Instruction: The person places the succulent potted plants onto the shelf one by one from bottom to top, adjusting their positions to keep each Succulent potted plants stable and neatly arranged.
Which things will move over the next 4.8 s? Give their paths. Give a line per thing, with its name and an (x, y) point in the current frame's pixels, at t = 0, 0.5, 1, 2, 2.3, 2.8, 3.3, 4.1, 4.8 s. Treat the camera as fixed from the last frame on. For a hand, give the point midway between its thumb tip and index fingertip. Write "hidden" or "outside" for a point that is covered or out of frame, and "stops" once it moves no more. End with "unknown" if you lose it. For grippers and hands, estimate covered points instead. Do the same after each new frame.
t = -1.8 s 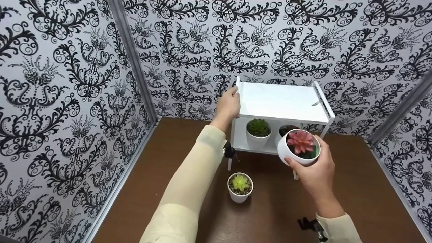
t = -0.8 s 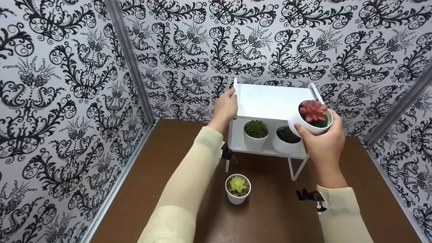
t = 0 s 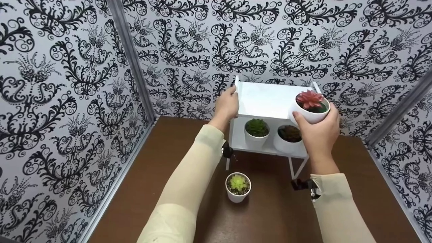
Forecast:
right hand: (313, 108) (310, 101) (311, 103) (302, 131) (290, 143) (262, 164) (248, 175) (240, 185) (240, 187)

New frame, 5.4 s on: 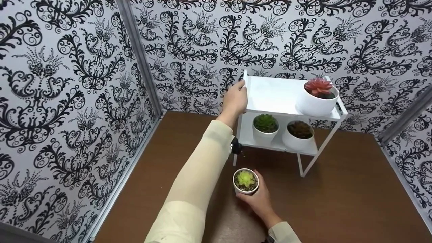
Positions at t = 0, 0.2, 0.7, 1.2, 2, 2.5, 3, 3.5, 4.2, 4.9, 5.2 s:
lime green succulent in white pot: (246, 182) (245, 182) (246, 182) (246, 183) (252, 178) (261, 168) (267, 157) (274, 136) (280, 112) (276, 96) (274, 92)
right hand: (247, 184) (246, 185) (244, 186) (245, 185) (252, 181) (260, 171) (267, 159) (274, 138) (278, 114) (276, 98) (274, 95)

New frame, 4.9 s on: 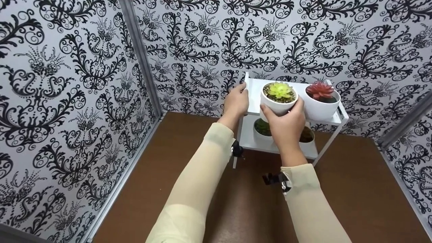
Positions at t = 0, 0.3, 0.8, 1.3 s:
right hand: (278, 101) (276, 98) (275, 98) (276, 113)

